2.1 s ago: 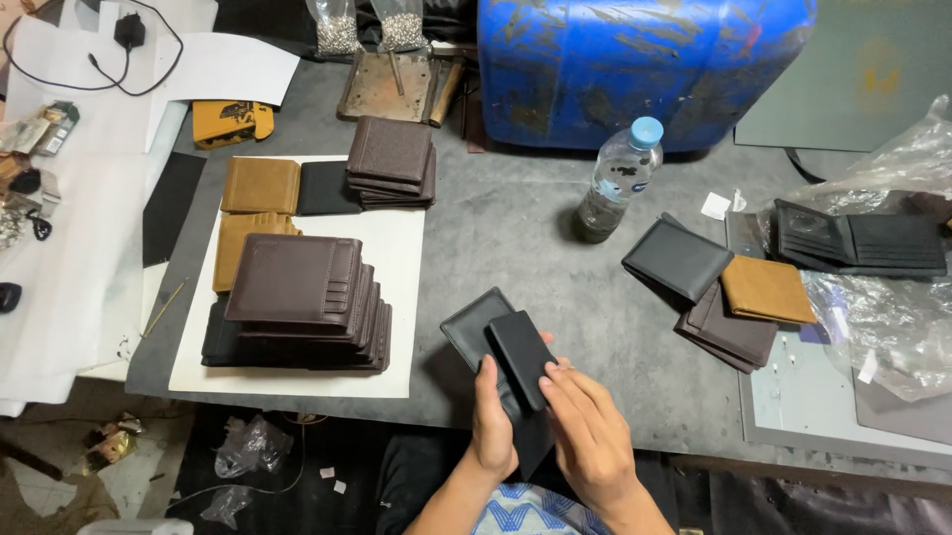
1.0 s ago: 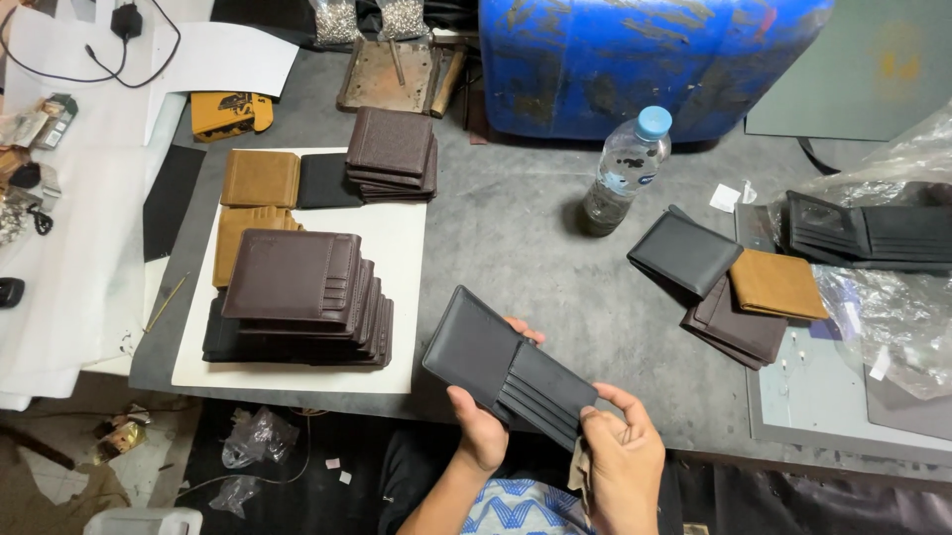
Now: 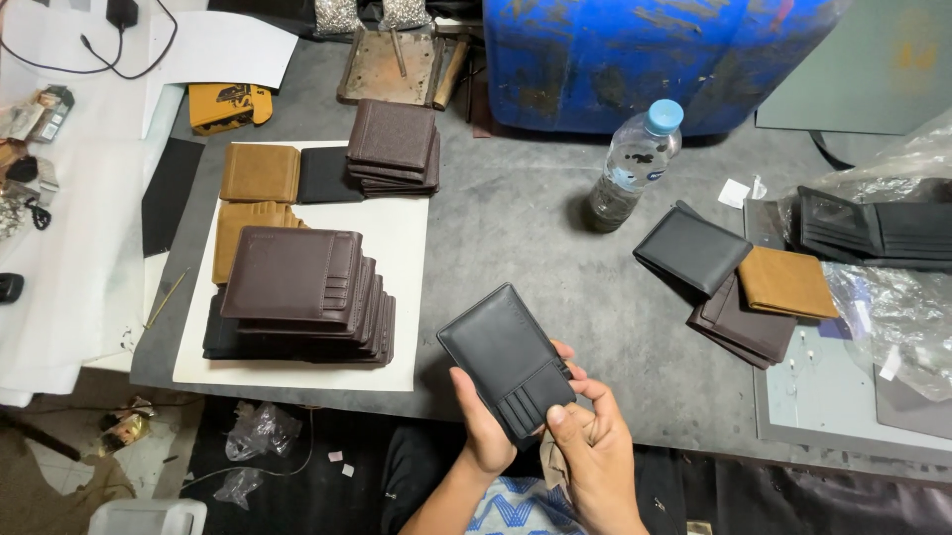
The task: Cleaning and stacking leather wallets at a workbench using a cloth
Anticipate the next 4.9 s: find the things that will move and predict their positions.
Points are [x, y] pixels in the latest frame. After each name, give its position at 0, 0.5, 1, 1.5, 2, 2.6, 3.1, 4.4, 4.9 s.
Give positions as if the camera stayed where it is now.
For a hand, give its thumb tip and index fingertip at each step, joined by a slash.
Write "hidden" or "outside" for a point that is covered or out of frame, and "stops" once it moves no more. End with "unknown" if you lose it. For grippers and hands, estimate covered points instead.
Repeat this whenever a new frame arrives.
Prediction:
black leather wallet with outer card slots: [507, 364] [521, 366] [508, 357] [565, 363] [527, 356] [491, 366] [473, 423] [224, 470] [191, 341]
small beige cloth: [553, 461] [582, 417] [591, 411] [579, 450] [565, 453] [551, 437] hidden [292, 494] [285, 468]
left hand: [450, 371]/[560, 356] [466, 371]/[580, 374] [452, 344]/[555, 337] [537, 362]/[508, 319] [493, 348]/[503, 329] [456, 340]/[488, 315] [467, 404]/[502, 347] [161, 444]/[186, 403] [170, 361]/[177, 336]
right hand: [555, 408]/[566, 388] [555, 399]/[576, 420] [553, 397]/[579, 380] [586, 386]/[589, 344] [555, 390]/[547, 396] [521, 422]/[519, 388] [503, 336]/[515, 281] [267, 462]/[276, 454] [274, 420]/[275, 405]

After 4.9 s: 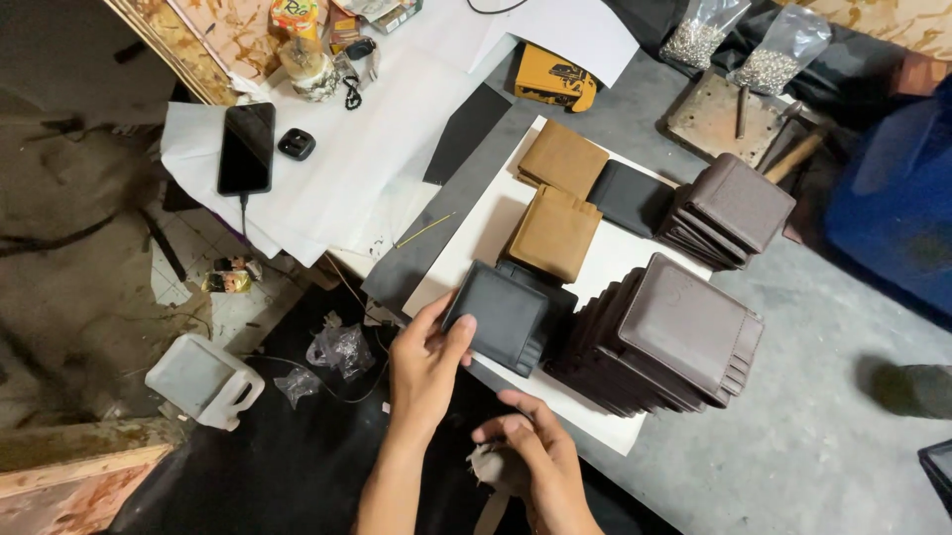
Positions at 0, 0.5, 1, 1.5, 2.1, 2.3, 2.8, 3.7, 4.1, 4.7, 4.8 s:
black leather bifold wallet: [939, 473] [939, 473] [939, 473] [939, 473] outside outside [770, 493] [731, 517] [717, 464] [740, 518] [744, 521]
small beige cloth: [498, 470] [563, 514] [703, 530] outside outside outside outside [886, 518] outside [877, 503] [883, 517]
left hand: [471, 321]/[463, 291] [474, 305]/[469, 285] [702, 498]/[716, 503] [947, 528]/[917, 519] outside outside [838, 493]/[840, 449] [798, 506]/[827, 492] [765, 446]/[800, 438] [802, 502]/[813, 485] [785, 488]/[803, 502]
right hand: [509, 419]/[499, 397] [570, 463]/[550, 453] [718, 508]/[704, 489] outside outside outside outside [864, 529]/[927, 478] outside/[852, 500] [887, 532]/[859, 474] [896, 533]/[825, 486]

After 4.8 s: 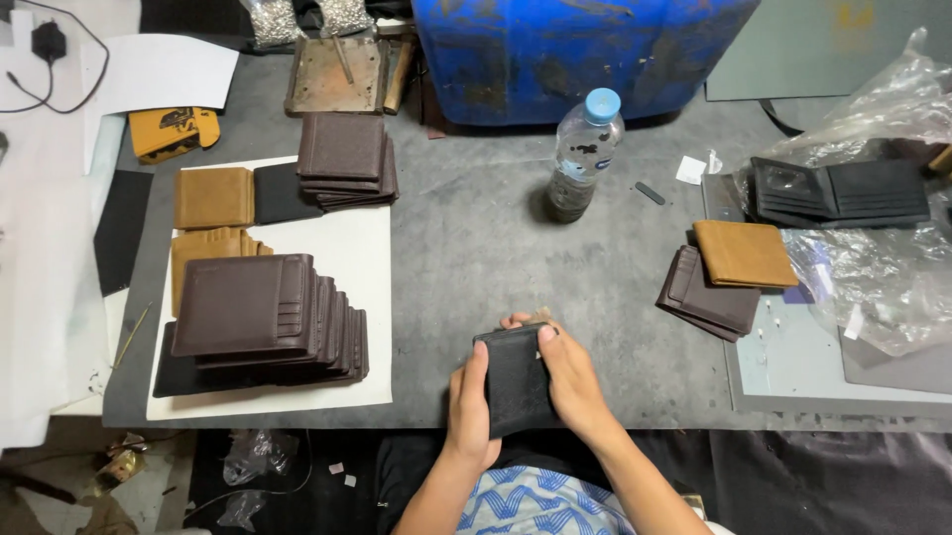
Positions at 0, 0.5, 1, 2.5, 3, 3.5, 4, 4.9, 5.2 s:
black leather bifold wallet: [516, 379] [496, 354] [470, 375] [514, 356] [510, 355] [512, 346] [511, 344] [525, 366] [527, 345]
small beige cloth: [544, 318] [486, 365] [491, 352] [645, 379] [496, 368] [496, 356] [598, 392] [614, 404] [597, 409]
left hand: [478, 345]/[515, 342] [452, 333]/[500, 303] [437, 356]/[477, 310] [435, 358]/[472, 322] [413, 368]/[467, 326] [414, 358]/[472, 320] [415, 359]/[461, 313] [409, 368]/[480, 318] [441, 401]/[486, 343]
right hand: [544, 327]/[511, 321] [472, 461]/[466, 368] [488, 376]/[497, 311] [651, 389]/[674, 348] [512, 390]/[498, 358] [531, 372]/[498, 343] [611, 379]/[586, 355] [621, 358]/[606, 368] [609, 365]/[612, 398]

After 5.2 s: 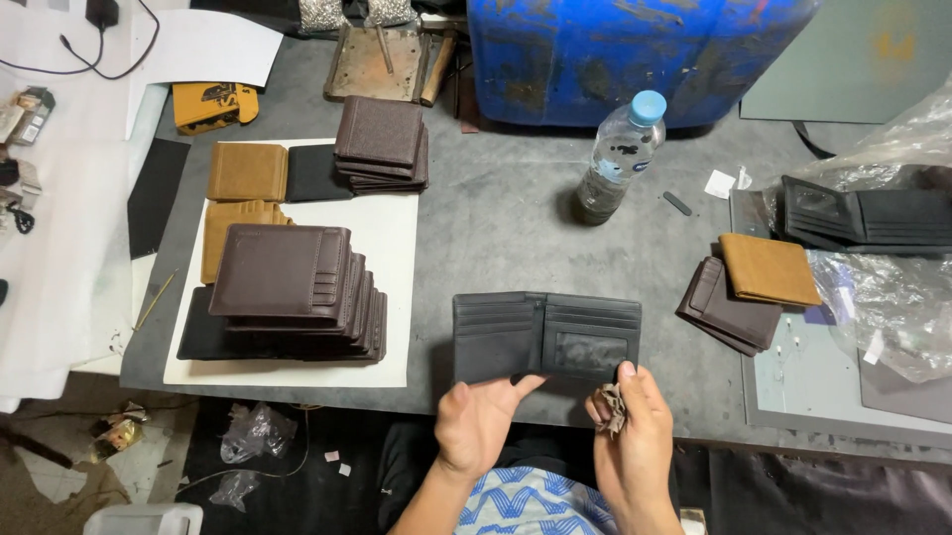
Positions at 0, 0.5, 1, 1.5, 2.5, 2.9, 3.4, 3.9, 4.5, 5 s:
black leather bifold wallet: [544, 339] [500, 365] [515, 417] [516, 420] [523, 436] [514, 425] [490, 412] [478, 401] [479, 372] [514, 351]
small beige cloth: [611, 407] [608, 393] [522, 345] [507, 370] [557, 349] [535, 387] [525, 402] [513, 395] [559, 438] [547, 397]
left hand: [463, 380]/[509, 330] [464, 330]/[454, 378] [479, 337]/[476, 373] [485, 333]/[477, 370] [522, 351]/[501, 385] [493, 338]/[486, 373] [461, 324]/[455, 358] [445, 313]/[467, 309] [434, 293]/[433, 329] [483, 325]/[513, 323]
right hand: [626, 364]/[627, 398] [626, 400]/[616, 362] [534, 379]/[520, 354] [515, 409]/[495, 381] [567, 351]/[563, 340] [542, 401]/[535, 387] [535, 420]/[525, 404] [520, 414]/[508, 401] [578, 423]/[561, 438] [559, 375]/[549, 404]

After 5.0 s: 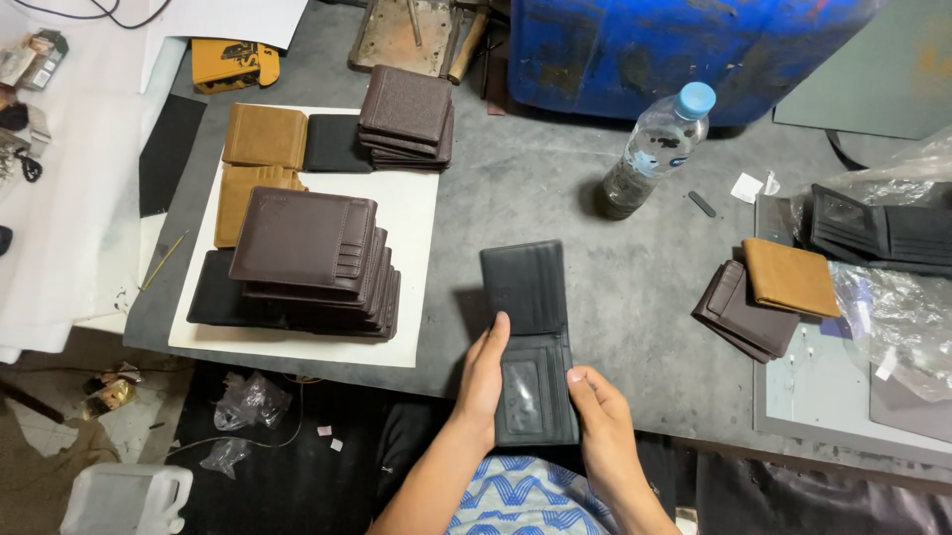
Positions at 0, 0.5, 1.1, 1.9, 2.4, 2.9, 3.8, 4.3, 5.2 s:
black leather bifold wallet: [530, 342] [512, 339] [511, 343] [516, 338] [501, 333] [522, 336] [520, 318] [514, 316] [518, 337]
small beige cloth: [562, 391] [554, 352] [535, 390] [527, 397] [520, 428] [517, 384] [530, 380] [516, 402] [589, 405]
left hand: [502, 314]/[530, 314] [487, 312]/[503, 338] [489, 315]/[472, 351] [492, 313]/[485, 352] [475, 310]/[489, 340] [496, 318]/[522, 318] [489, 302]/[510, 301] [482, 308]/[501, 296] [483, 315]/[487, 309]
right hand: [574, 370]/[561, 398] [563, 395]/[546, 370] [547, 421]/[542, 423] [543, 390]/[542, 382] [531, 423]/[527, 412] [533, 372]/[525, 358] [527, 378]/[533, 370] [527, 418]/[521, 411] [600, 376]/[589, 370]

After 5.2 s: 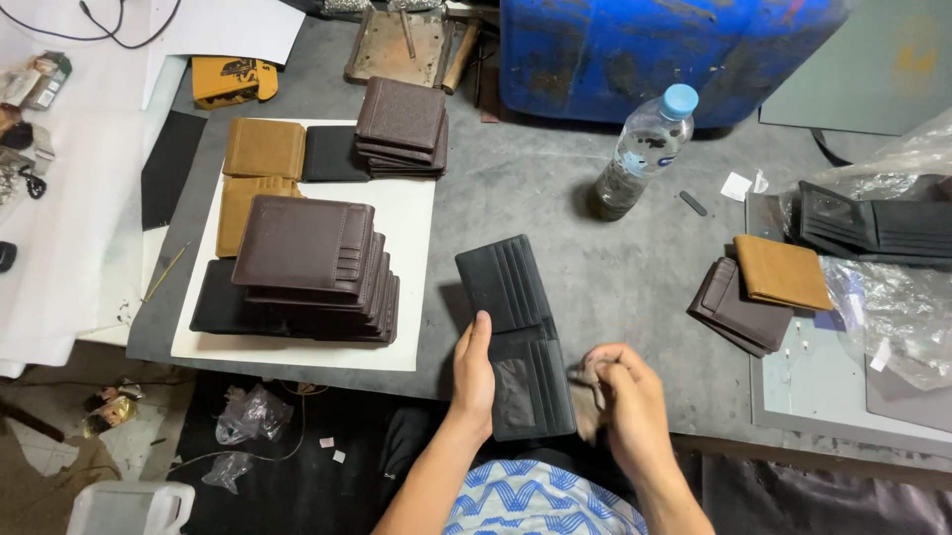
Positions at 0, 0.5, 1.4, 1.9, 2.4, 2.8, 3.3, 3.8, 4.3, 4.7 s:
black leather bifold wallet: [516, 337] [511, 326] [488, 332] [506, 316] [509, 359] [544, 379] [524, 326] [554, 358] [557, 342] [528, 335]
small beige cloth: [588, 401] [552, 414] [539, 363] [559, 320] [522, 313] [550, 326] [606, 370] [663, 367] [592, 403] [615, 379]
left hand: [481, 316]/[484, 312] [494, 320]/[543, 301] [425, 307]/[529, 290] [498, 352]/[565, 318] [512, 380]/[523, 341] [531, 372]/[571, 366] [499, 323]/[522, 328] [528, 345]/[527, 366] [499, 332]/[527, 320] [495, 334]/[511, 319]
right hand: [598, 372]/[587, 366] [529, 406]/[537, 388] [507, 439]/[513, 384] [525, 426]/[538, 333] [511, 403]/[492, 331] [557, 335]/[545, 321] [581, 373]/[568, 347] [636, 359]/[635, 348] [583, 392]/[575, 365] [590, 375]/[600, 340]

